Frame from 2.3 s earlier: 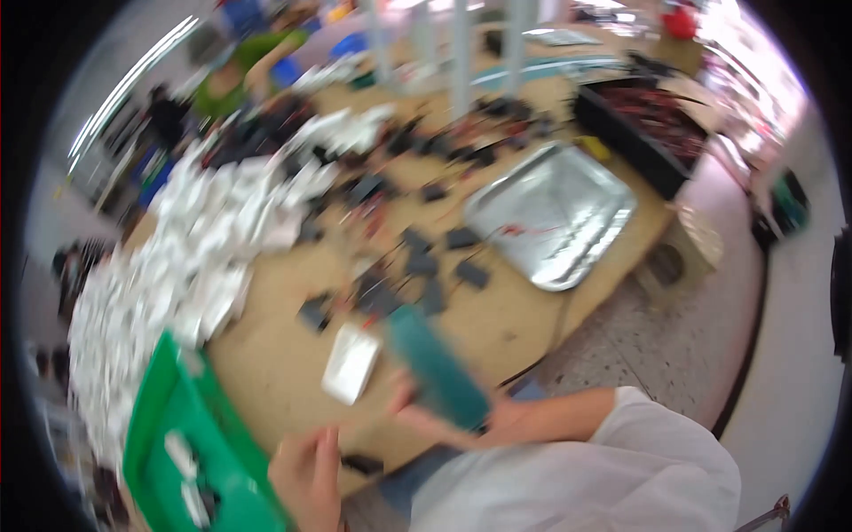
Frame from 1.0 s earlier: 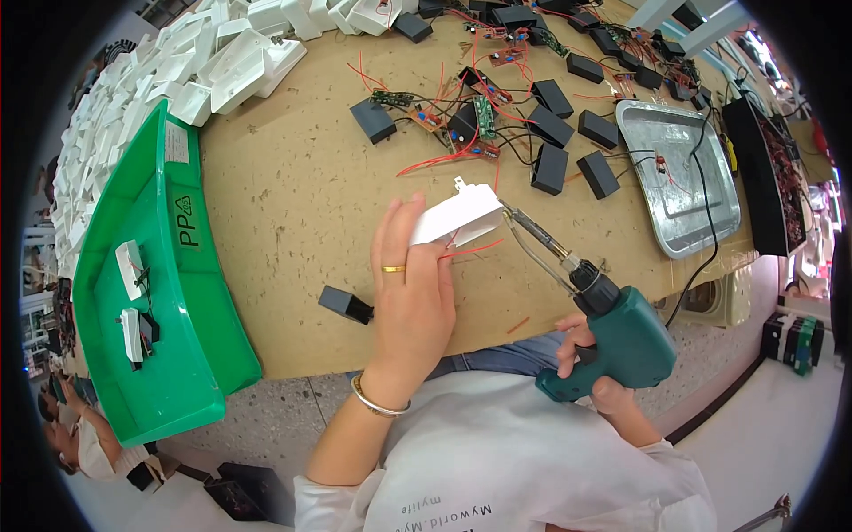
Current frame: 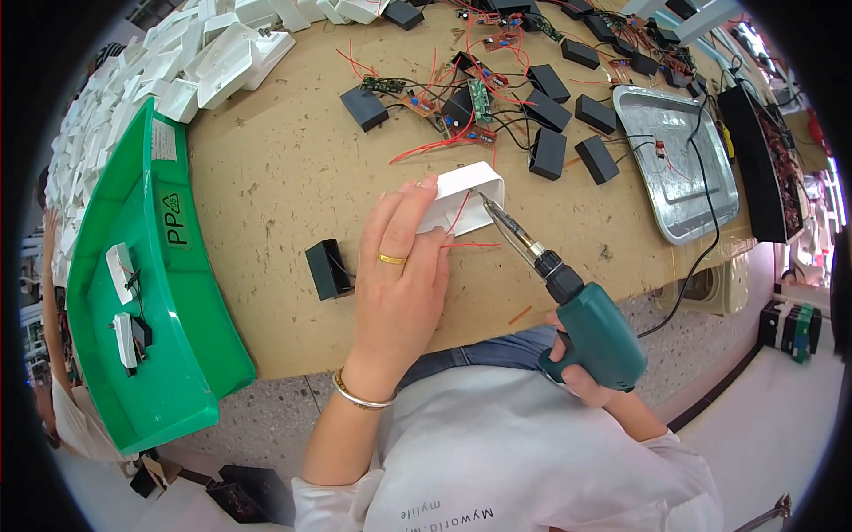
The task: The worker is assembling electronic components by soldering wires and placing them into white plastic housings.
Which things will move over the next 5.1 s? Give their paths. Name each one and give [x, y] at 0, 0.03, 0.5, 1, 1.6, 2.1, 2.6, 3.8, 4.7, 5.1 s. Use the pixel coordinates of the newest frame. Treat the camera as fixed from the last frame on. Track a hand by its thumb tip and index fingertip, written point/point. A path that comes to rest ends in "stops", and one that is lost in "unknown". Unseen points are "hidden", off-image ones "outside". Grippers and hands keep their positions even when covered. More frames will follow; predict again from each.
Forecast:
teal soldering gun: [596, 330] [597, 330] [589, 324] [587, 322] [587, 320] [587, 319] [590, 316] [602, 323] [615, 321] [610, 325]
right hand: [557, 371]/[559, 314] [557, 371]/[559, 314] [550, 366]/[553, 319] [547, 364]/[552, 317] [547, 363]/[549, 320] [549, 360]/[552, 317] [549, 359]/[551, 322] [564, 371]/[554, 315] [581, 374]/[561, 315] [576, 386]/[560, 319]

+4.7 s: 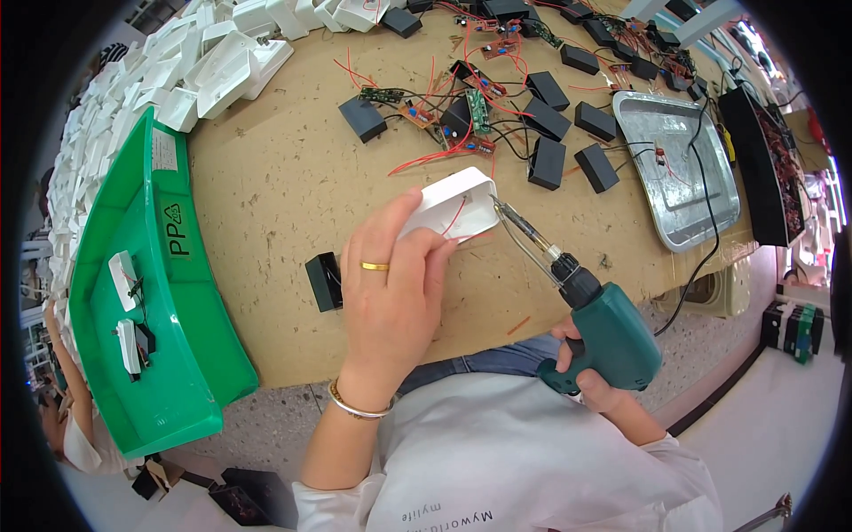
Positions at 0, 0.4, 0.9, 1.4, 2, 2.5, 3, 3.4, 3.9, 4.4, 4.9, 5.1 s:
teal soldering gun: [614, 330] [609, 334] [590, 328] [583, 324] [582, 320] [586, 315] [587, 315] [587, 312] [615, 333] [617, 329] [621, 320] [632, 313]
white plastic housing: [453, 207] [452, 205] [452, 205] [452, 205] [454, 207] [453, 208] [453, 208] [454, 208] [453, 207] [454, 215] [414, 186] [99, 211]
black box with wired circuit board: [325, 282] [327, 281] [328, 281] [327, 281] [327, 281] [327, 281] [328, 281] [327, 281] [326, 280] [330, 283] [258, 338] [210, 378]
left hand: [445, 251]/[433, 242] [439, 224]/[434, 222] [436, 234]/[428, 234] [433, 234]/[427, 233] [433, 237]/[426, 234] [435, 239]/[428, 236] [435, 240]/[426, 234] [432, 240]/[427, 235] [433, 237]/[426, 234] [451, 248]/[434, 229] [395, 241]/[350, 171] [151, 237]/[97, 220]
right hand: [579, 384]/[560, 324] [574, 395]/[559, 328] [545, 371]/[545, 329] [542, 361]/[545, 328] [540, 360]/[543, 326] [541, 359]/[544, 339] [543, 356]/[545, 334] [544, 354]/[545, 332] [573, 383]/[561, 328] [580, 384]/[563, 323] [590, 371]/[570, 320] [603, 357]/[584, 307]

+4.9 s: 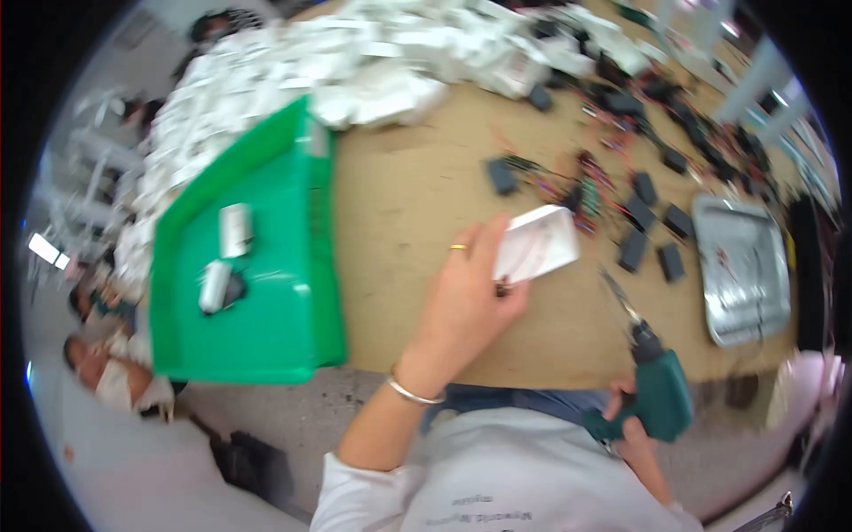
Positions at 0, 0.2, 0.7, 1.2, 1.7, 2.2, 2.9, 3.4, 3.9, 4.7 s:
teal soldering gun: [660, 391] [671, 388] [660, 380] [676, 374] [703, 325] [705, 326] [707, 324] [706, 320] [698, 341] [683, 375]
white plastic housing: [532, 245] [306, 167] [274, 225] [259, 258] stops
black box with wired circuit board: [402, 313] [379, 321] [295, 309] [249, 302] stops
white plastic housing: [379, 90] [379, 90] [379, 90] [474, 121] [531, 274] [528, 238] [528, 238] [528, 238] [528, 238] [559, 268]
black box with wired circuit board: [644, 188] [644, 188] [644, 188] [644, 188] [644, 188] [644, 188] [514, 125] [471, 333] [470, 335] hidden
left hand: [508, 283]/[491, 220] [337, 209]/[273, 171] [332, 142]/[303, 109] [478, 100]/[444, 114] [531, 282]/[511, 250] [568, 235]/[537, 181] [442, 62]/[461, 42] [488, 235]/[483, 221] [497, 237]/[482, 237] [541, 284]/[530, 286]
right hand: [625, 427]/[621, 384] [639, 418]/[634, 377] [629, 411]/[623, 372] [649, 409]/[636, 367] [699, 364]/[666, 333] [697, 364]/[665, 333] [702, 359]/[669, 328] [700, 357]/[670, 327] unknown

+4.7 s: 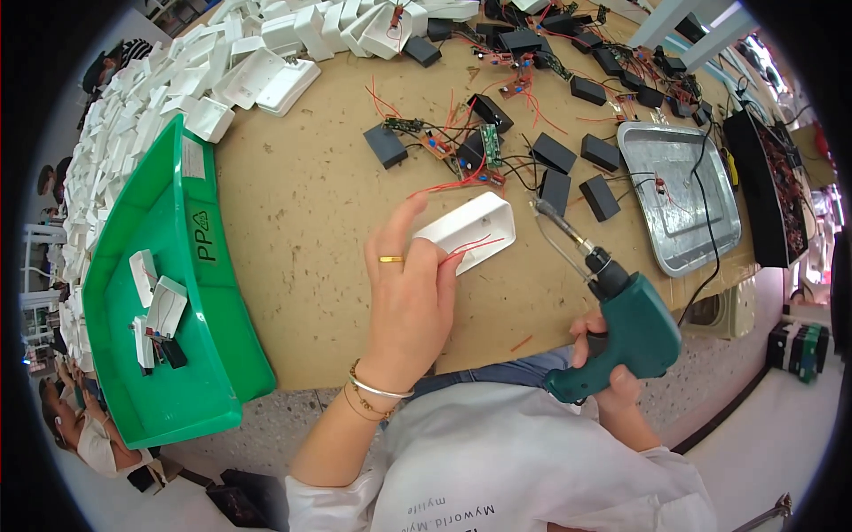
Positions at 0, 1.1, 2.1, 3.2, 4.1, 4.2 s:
teal soldering gun: [639, 322] [602, 334] [595, 330] [597, 328] [614, 328] [615, 330]
right hand: [624, 375]/[591, 321] [574, 382]/[563, 329] [560, 376]/[563, 356] [566, 372]/[559, 341] [588, 378]/[568, 336] [591, 380]/[569, 337]

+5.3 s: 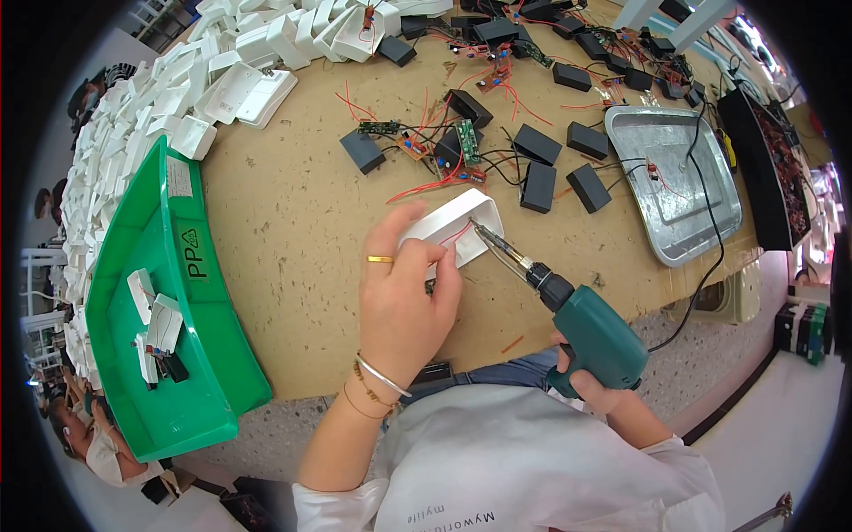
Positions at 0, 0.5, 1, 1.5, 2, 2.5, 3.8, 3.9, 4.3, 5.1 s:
teal soldering gun: [598, 332] [597, 326] [589, 323] [592, 321] [592, 320] [619, 335] [618, 310] [619, 312] [613, 319] [639, 293]
white plastic housing: [455, 229] [461, 226] [463, 225] [463, 226] [464, 226] [464, 226] [139, 317] stops
black box with wired circuit board: [433, 371] [436, 367] [438, 366] [440, 366] [440, 366] [440, 366] [166, 365] [155, 363] stops
white plastic housing: [268, 97] [268, 97] [268, 97] [268, 97] [268, 97] [268, 97] [268, 97] [267, 96] [267, 101] [443, 238]
right hand: [565, 380]/[558, 338] [560, 370]/[560, 345] [554, 367]/[555, 331] [557, 363]/[558, 345] [557, 360]/[558, 343] [587, 386]/[569, 326] [596, 356]/[575, 310] [595, 356]/[576, 310] [590, 367]/[566, 317] [622, 345]/[588, 294]

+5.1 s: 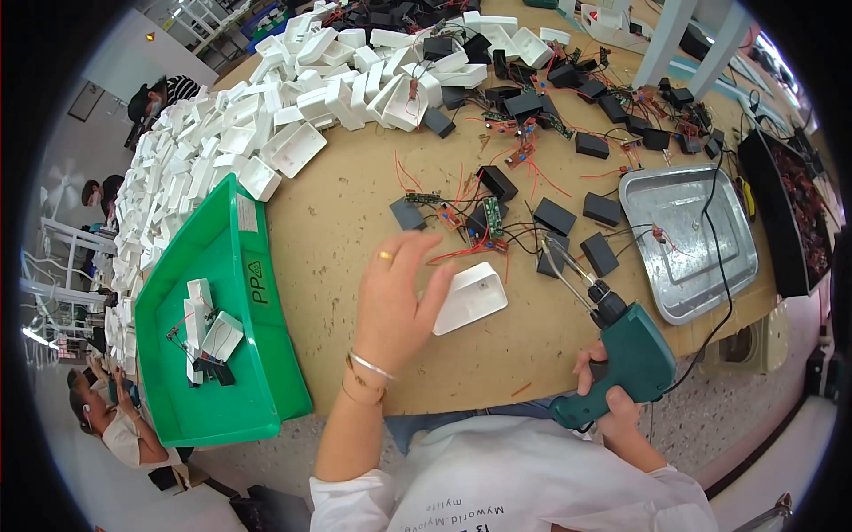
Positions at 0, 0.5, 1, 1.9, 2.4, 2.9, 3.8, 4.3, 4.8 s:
teal soldering gun: [636, 348] [636, 343] [634, 344] [635, 337] [640, 343] [614, 384] [596, 375] [593, 369] [594, 368]
white plastic housing: [467, 298] [460, 300] [460, 300] [460, 300] [460, 300] [477, 286] [483, 281] stops
black box with wired circuit board: [407, 214] [368, 203] [322, 236] [349, 265] [371, 321] [394, 371] stops
black box with wired circuit board: [497, 182] [497, 182] [433, 203] [425, 201] stops
black box with wired circuit board: [479, 221] [479, 221] [426, 237] [396, 201] stops
left hand: [454, 273]/[436, 235] [383, 208]/[366, 189] [387, 236]/[368, 220] [317, 230]/[330, 225] [426, 310]/[418, 307] [472, 303]/[464, 300] stops
right hand: [615, 394]/[593, 349] [616, 387]/[594, 345] [614, 387]/[595, 344] [618, 378]/[595, 339] [626, 392]/[596, 350] [587, 427]/[577, 379] [565, 417]/[565, 374] [559, 406]/[562, 391] [562, 403]/[564, 382]

